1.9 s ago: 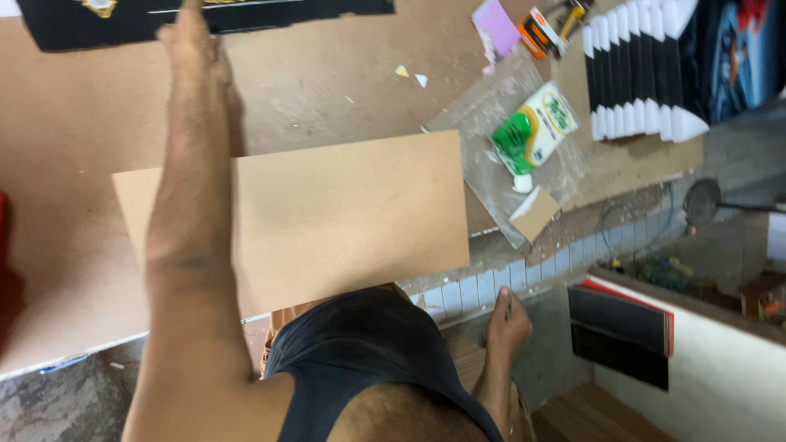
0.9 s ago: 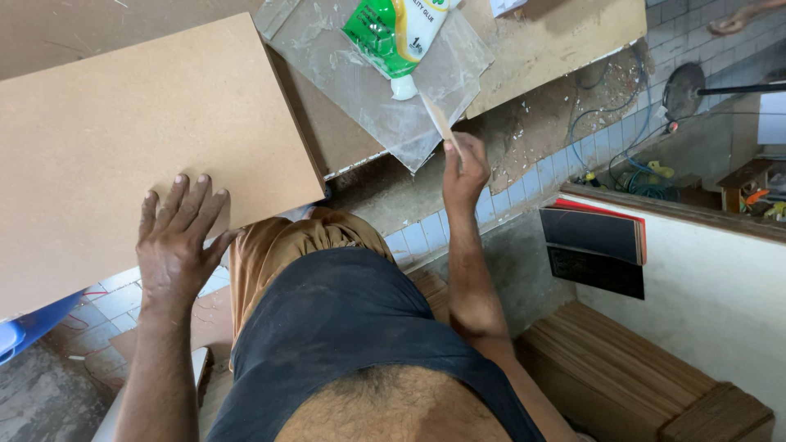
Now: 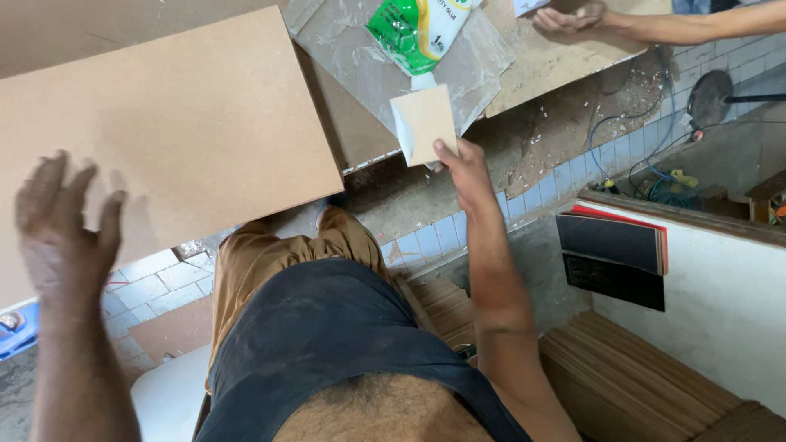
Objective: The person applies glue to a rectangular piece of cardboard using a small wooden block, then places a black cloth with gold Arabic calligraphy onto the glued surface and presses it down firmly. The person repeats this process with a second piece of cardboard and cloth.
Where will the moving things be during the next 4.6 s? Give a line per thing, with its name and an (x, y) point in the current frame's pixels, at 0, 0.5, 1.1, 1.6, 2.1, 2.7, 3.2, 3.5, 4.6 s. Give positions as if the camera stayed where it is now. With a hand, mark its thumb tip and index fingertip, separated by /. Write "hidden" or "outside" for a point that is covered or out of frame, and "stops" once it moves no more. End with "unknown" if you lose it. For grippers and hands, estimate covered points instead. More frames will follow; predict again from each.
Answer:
large rectangular brown cardboard sheet: (129, 153) (193, 147) (198, 138) (178, 141) (157, 145) (171, 146) (177, 148) (176, 148) (180, 185)
small tan square glue spreader: (424, 124) (228, 194) (177, 211) outside (28, 289) (187, 254) (186, 269) (10, 301) (337, 264)
left hand: (117, 195)/(89, 175) outside outside unknown
right hand: (437, 144)/(430, 140) (278, 224)/(272, 206) (214, 234)/(215, 217) (12, 321)/(3, 304) (111, 301)/(120, 280) (233, 278)/(235, 263) (220, 287)/(221, 274) (110, 301)/(113, 291) (362, 273)/(369, 258)

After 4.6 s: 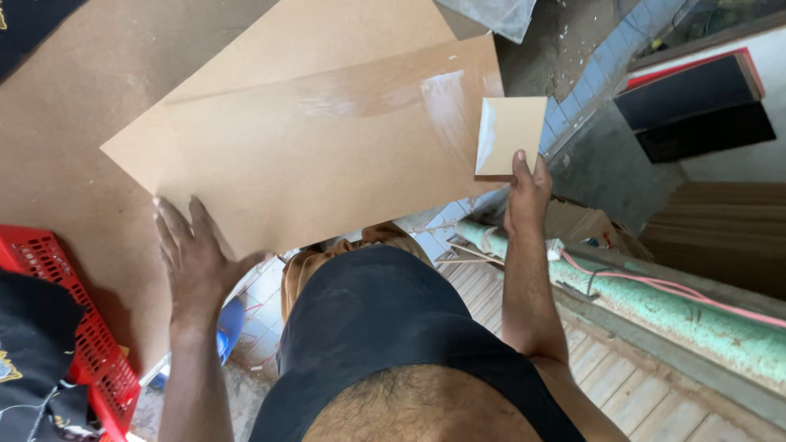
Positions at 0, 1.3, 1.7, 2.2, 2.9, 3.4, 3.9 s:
large rectangular brown cardboard sheet: (332, 147) (274, 105) (268, 105) (231, 118) (229, 127) (230, 126) (246, 124)
small tan square glue spreader: (511, 136) (413, 112) (307, 196) (212, 261) (378, 39) (260, 121) (186, 294)
left hand: (277, 257)/(195, 194) (260, 250)/(218, 238) (238, 247)/(201, 236) (140, 207)/(138, 211) (141, 206)/(135, 202) stops
right hand: (520, 151)/(516, 142) (440, 124)/(431, 111) (345, 202)/(340, 195) (250, 266)/(244, 257) (371, 57)/(377, 54) (288, 147)/(291, 148) (220, 288)/(210, 277)

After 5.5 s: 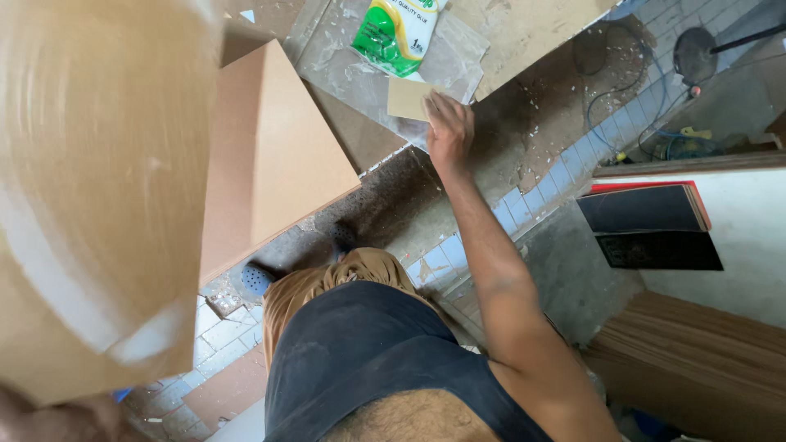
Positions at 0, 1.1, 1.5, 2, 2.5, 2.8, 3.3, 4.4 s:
large rectangular brown cardboard sheet: hidden (223, 173) (233, 173) (246, 184) (238, 164) (261, 212) (172, 214) (168, 214)
small tan square glue spreader: (411, 99) (290, 225) (310, 248) (239, 276) (368, 248) (433, 198) (341, 171) (307, 183)
right hand: (433, 118)/(427, 99) (323, 240)/(310, 227) (329, 261)/(314, 252) (257, 299)/(248, 292) (374, 263)/(369, 248) (438, 216)/(434, 199) (357, 183)/(351, 168) (324, 217)/(316, 205)

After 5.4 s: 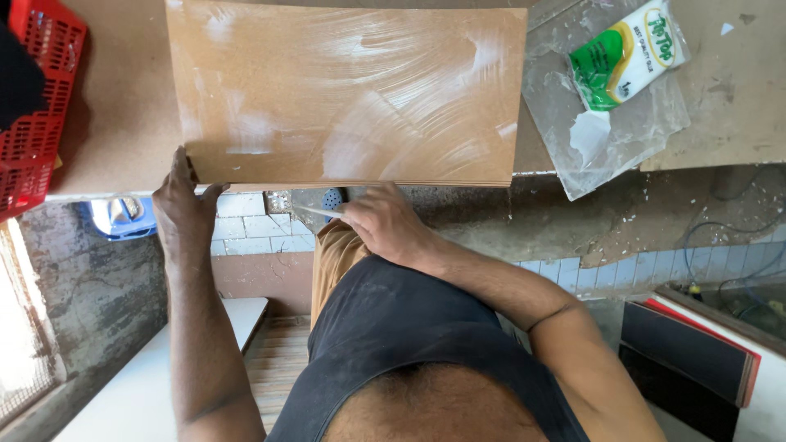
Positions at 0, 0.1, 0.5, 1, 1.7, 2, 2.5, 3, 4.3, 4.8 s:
large rectangular brown cardboard sheet: (348, 96) (351, 100) (343, 93) (345, 90) (376, 101) (389, 114) stops
small tan square glue spreader: (322, 212) (380, 173) (675, 151) (646, 166) stops
black cloth with gold calligraphy: hidden hidden hidden hidden outside outside outside outside outside (255, 251)
left hand: (224, 185)/(186, 147) (233, 183)/(200, 146) (262, 185)/(241, 164) (236, 189)/(209, 160) (205, 188)/(158, 147) (72, 142)/(63, 128) (51, 164)/(34, 156) outside (14, 161)/outside unknown
right hand: (348, 209)/(338, 203) (404, 192)/(401, 185) (658, 158)/(657, 157) (517, 183)/(535, 160) (496, 199)/(528, 179) (494, 201)/(518, 187) (406, 190)/(424, 177) (352, 189)/(369, 171) (216, 236)/(227, 219) (471, 238)/(484, 232)

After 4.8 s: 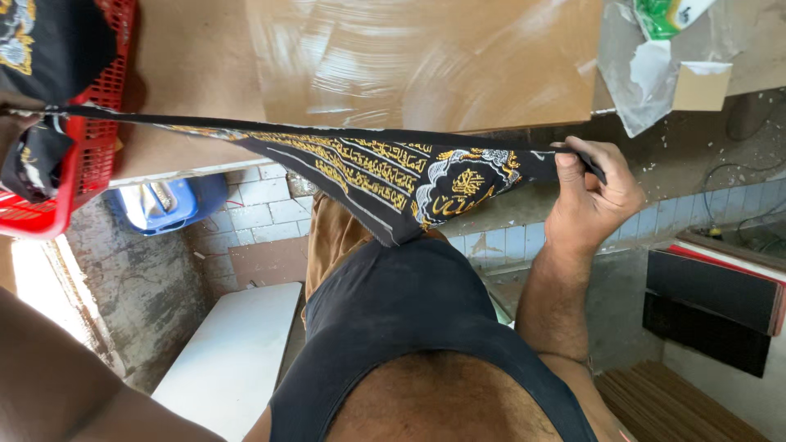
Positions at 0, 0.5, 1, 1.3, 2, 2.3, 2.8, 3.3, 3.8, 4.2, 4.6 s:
black cloth with gold calligraphy: (356, 166) (496, 184) (519, 153) (497, 92) (447, 37) (448, 29) (453, 43) (453, 67) (449, 67) (439, 69) (462, 36)
right hand: (560, 151)/(573, 144) (670, 171)/(669, 163) (679, 133)/(669, 132) (672, 67)/(673, 64) outside outside outside (625, 53)/(620, 58) (620, 47)/(607, 51) (615, 50)/(605, 64) (545, 39)/outside

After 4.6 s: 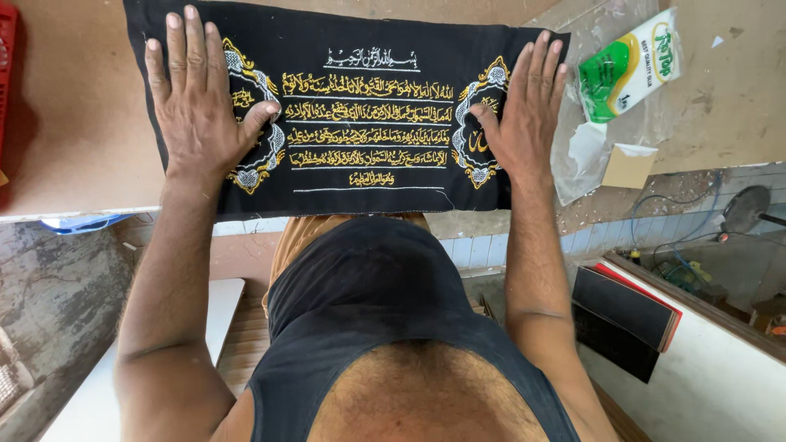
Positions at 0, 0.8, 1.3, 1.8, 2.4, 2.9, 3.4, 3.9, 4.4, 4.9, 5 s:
black cloth with gold calligraphy: (366, 119) (362, 118) (357, 113) (373, 122) (377, 116) (381, 125) (377, 124) (365, 126) (357, 129) stops
left hand: (277, 102)/(200, 22) (284, 109)/(196, 29) (287, 100)/(202, 28) (335, 105)/(251, 43) (506, 145)/(487, 85) (542, 123)/(501, 63) (541, 120)/(496, 56) (540, 127)/(498, 62) (512, 208)/(521, 157) (510, 116)/(468, 50) (499, 110)/(451, 44)
right hand: (470, 102)/(534, 45) (457, 101)/(533, 45) (323, 165)/(353, 80) (570, 134)/(541, 143) (537, 132)/(526, 145) (522, 135)/(512, 137) (542, 54)/(528, 42) (529, 51)/(515, 70) (525, 52)/(510, 70) (530, 51)/(515, 66) (529, 51)/(515, 66)

